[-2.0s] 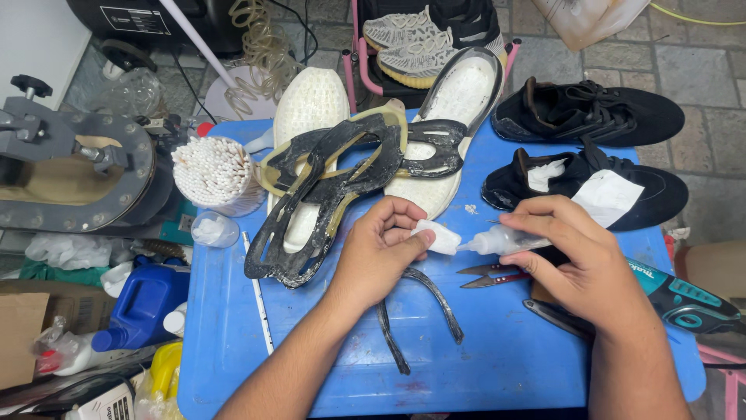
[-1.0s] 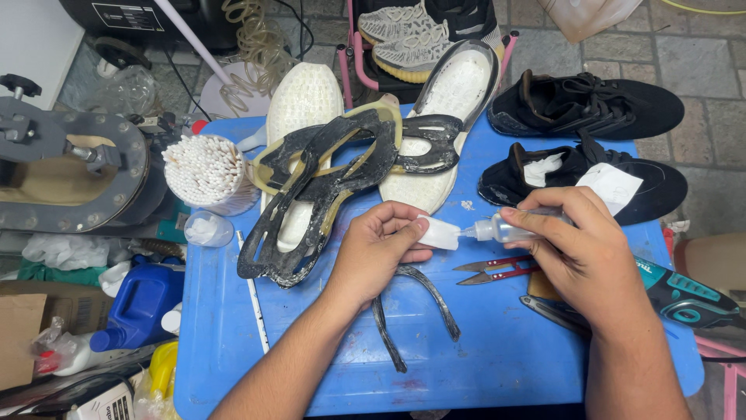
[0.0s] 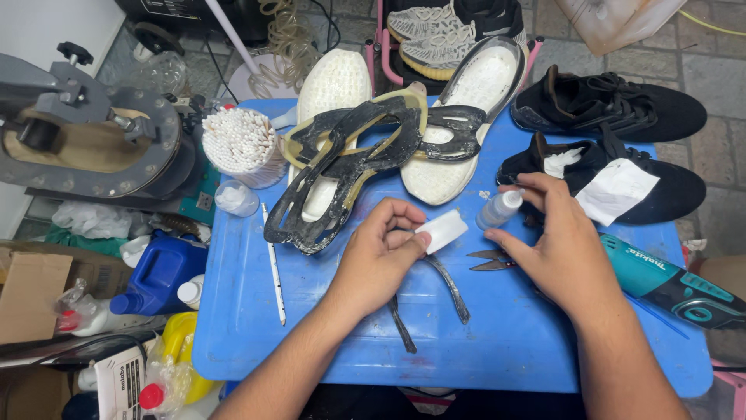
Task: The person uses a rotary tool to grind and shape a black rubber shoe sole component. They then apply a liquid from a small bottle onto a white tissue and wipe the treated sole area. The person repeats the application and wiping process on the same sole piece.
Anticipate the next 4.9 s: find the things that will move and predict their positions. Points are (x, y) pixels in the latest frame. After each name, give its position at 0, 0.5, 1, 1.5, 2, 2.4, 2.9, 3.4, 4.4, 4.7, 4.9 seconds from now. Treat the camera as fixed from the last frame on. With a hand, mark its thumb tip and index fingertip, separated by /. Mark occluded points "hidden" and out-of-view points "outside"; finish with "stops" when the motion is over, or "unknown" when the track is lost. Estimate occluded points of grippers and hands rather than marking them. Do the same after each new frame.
small folded white tissue: (442, 231) (336, 234) (308, 196) (319, 208) (376, 321) (390, 307) (443, 273) (431, 283) (419, 266) (434, 298) (423, 269)
U-shaped black rubber strip: (434, 264) (405, 259) (475, 90) (456, 110) (462, 104) stops
black and tan rubber outsole: (347, 169) (347, 169) (347, 169) (359, 189) (383, 265) (445, 348) (441, 351) (436, 340) (422, 333) stops
left hand: (425, 238)/(420, 221) (320, 251)/(312, 232) (294, 202)/(292, 190) (302, 213)/(301, 202) (358, 328)/(357, 316) (371, 312)/(369, 301) (426, 286)/(425, 279) (379, 267)/(367, 238) (405, 256)/(405, 246) stops
right hand: (489, 236)/(527, 181) (439, 298)/(433, 276) (497, 149)/(499, 128) (475, 158)/(478, 130) (405, 267)/(411, 250) (459, 364)/(455, 332) (449, 295)/(451, 275) (447, 295)/(444, 279) (428, 279)/(430, 270) (443, 314)/(443, 301) (431, 283)/(433, 274)

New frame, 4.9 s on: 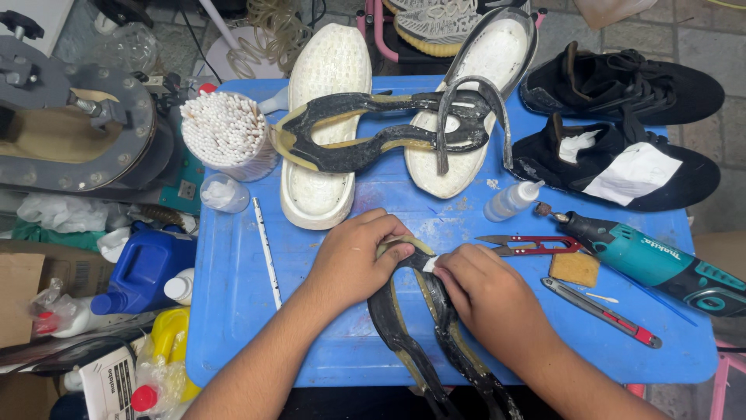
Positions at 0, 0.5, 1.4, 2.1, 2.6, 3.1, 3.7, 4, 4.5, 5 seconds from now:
small folded white tissue: (431, 265) (424, 276) (414, 263) (440, 286) (443, 307) (437, 290) (430, 333) (435, 336) (436, 335) (430, 332)
left hand: (412, 251)/(406, 242) (409, 250)/(404, 241) (400, 242)/(404, 229) (399, 241)/(406, 227) (411, 248)/(403, 233) stops
right hand: (440, 280)/(443, 270) (434, 290)/(434, 279) (422, 278)/(423, 266) (449, 298)/(453, 290) (462, 324)/(450, 304) (462, 300)/(441, 288) (447, 348)/(432, 328) (460, 361)/(434, 336) (444, 352)/(444, 331) (437, 347)/(438, 332)

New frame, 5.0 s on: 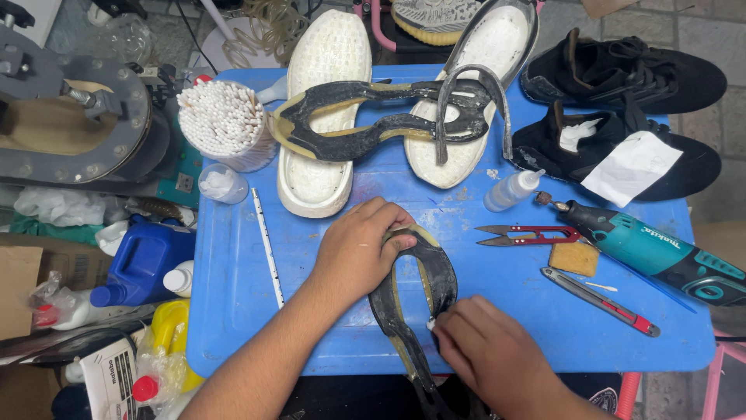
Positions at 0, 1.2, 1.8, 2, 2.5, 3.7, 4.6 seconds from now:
small folded white tissue: (431, 324) (434, 286) (441, 278) (442, 278) (467, 281) (442, 292) (429, 262)
left hand: (415, 243)/(405, 227) (408, 279)/(413, 252) (427, 334)/(425, 328) (433, 329)/(430, 323) (436, 323)/(440, 298) (419, 227)/(417, 226) (419, 221)/(409, 214)
right hand: (438, 339)/(439, 324) (444, 292)/(444, 281) (450, 284)/(450, 275) (452, 283)/(451, 276) (452, 282)/(453, 273) (451, 302)/(455, 296) (438, 273)/(439, 264)

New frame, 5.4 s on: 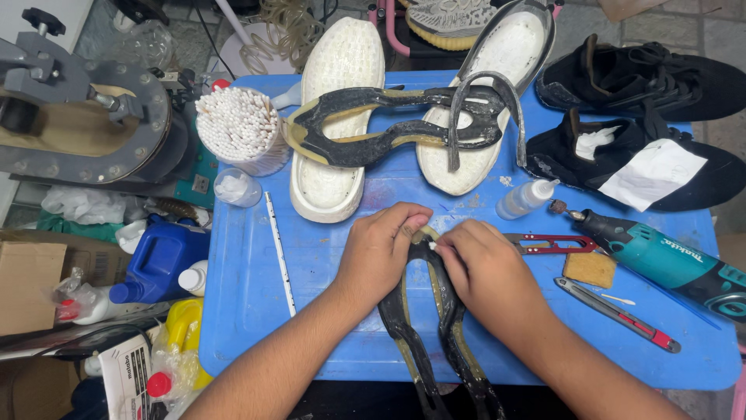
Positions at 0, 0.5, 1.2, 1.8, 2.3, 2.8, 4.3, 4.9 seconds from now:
small folded white tissue: (432, 245) (444, 286) (506, 273) (489, 268) (458, 216) (455, 226) (442, 215) (444, 213)
small clear dropper bottle: (525, 198) (525, 198) (525, 198) (525, 198) (542, 180) (528, 186) (490, 212) (503, 207)
left hand: (422, 218)/(425, 214) (426, 221)/(427, 219) (370, 238)/(375, 204) (427, 273)/(416, 237) (446, 226)/(442, 217) (443, 236)/(437, 225) (434, 219)/(428, 207) (433, 217)/(430, 202)
right hand: (440, 252)/(445, 246) (453, 294)/(453, 283) (520, 271)/(514, 252) (489, 284)/(497, 266) (525, 207)/(597, 158) (515, 200)/(538, 169) (481, 234)/(496, 192) (519, 223)/(509, 190)

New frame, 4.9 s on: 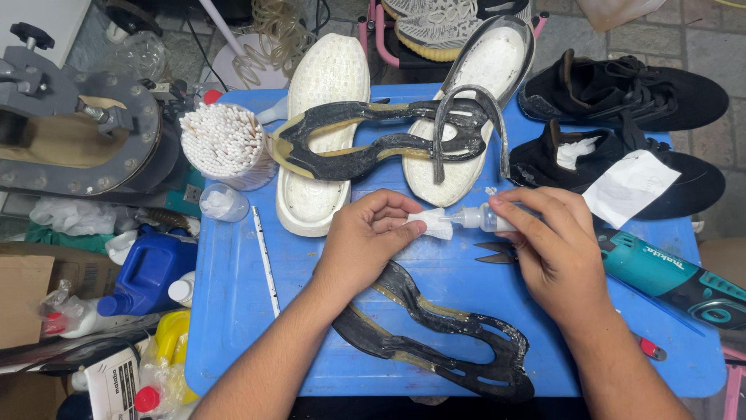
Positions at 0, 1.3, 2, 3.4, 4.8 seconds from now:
small folded white tissue: (432, 223) (435, 224) (433, 224) (461, 244) (420, 322)
small clear dropper bottle: (490, 217) (490, 220) (493, 211) (512, 187) (512, 187)
left hand: (421, 227)/(418, 212) (419, 227)/(420, 213) (418, 227)/(417, 215) (443, 258)/(434, 244) (393, 300)/(405, 266)
right hand: (506, 233)/(495, 201) (507, 234)/(492, 204) (496, 229)/(506, 192) (466, 262)/(466, 239) (429, 331)/(429, 315)

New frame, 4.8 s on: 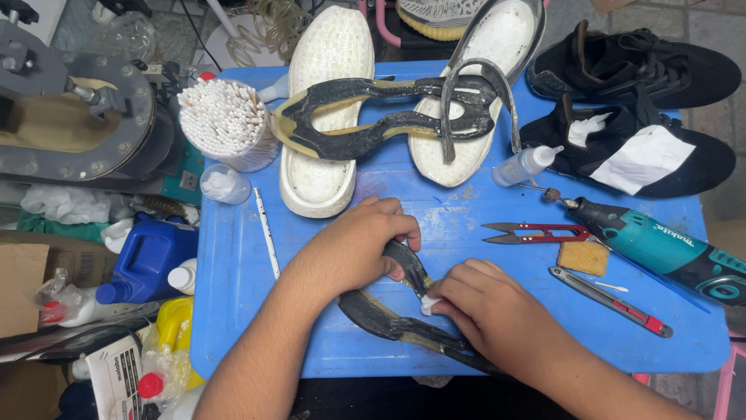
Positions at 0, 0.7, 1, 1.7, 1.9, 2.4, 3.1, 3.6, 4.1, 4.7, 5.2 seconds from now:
small folded white tissue: (429, 304) (458, 311) (412, 294) (417, 305) (403, 282) (403, 275) (413, 306) (439, 311) (466, 319) (470, 319) (461, 318)
left hand: (400, 283)/(412, 248) (397, 283)/(413, 247) (396, 281)/(411, 248) (402, 265)/(410, 251) stops
right hand: (438, 313)/(437, 297) (467, 320)/(468, 309) (421, 304)/(425, 296) (425, 314)/(426, 306) (411, 290)/(420, 287) (411, 284)/(415, 276) (427, 310)/(420, 305) (448, 313)/(446, 307) (474, 315)/(471, 312) (489, 317)/(470, 313) (476, 313)/(460, 309)

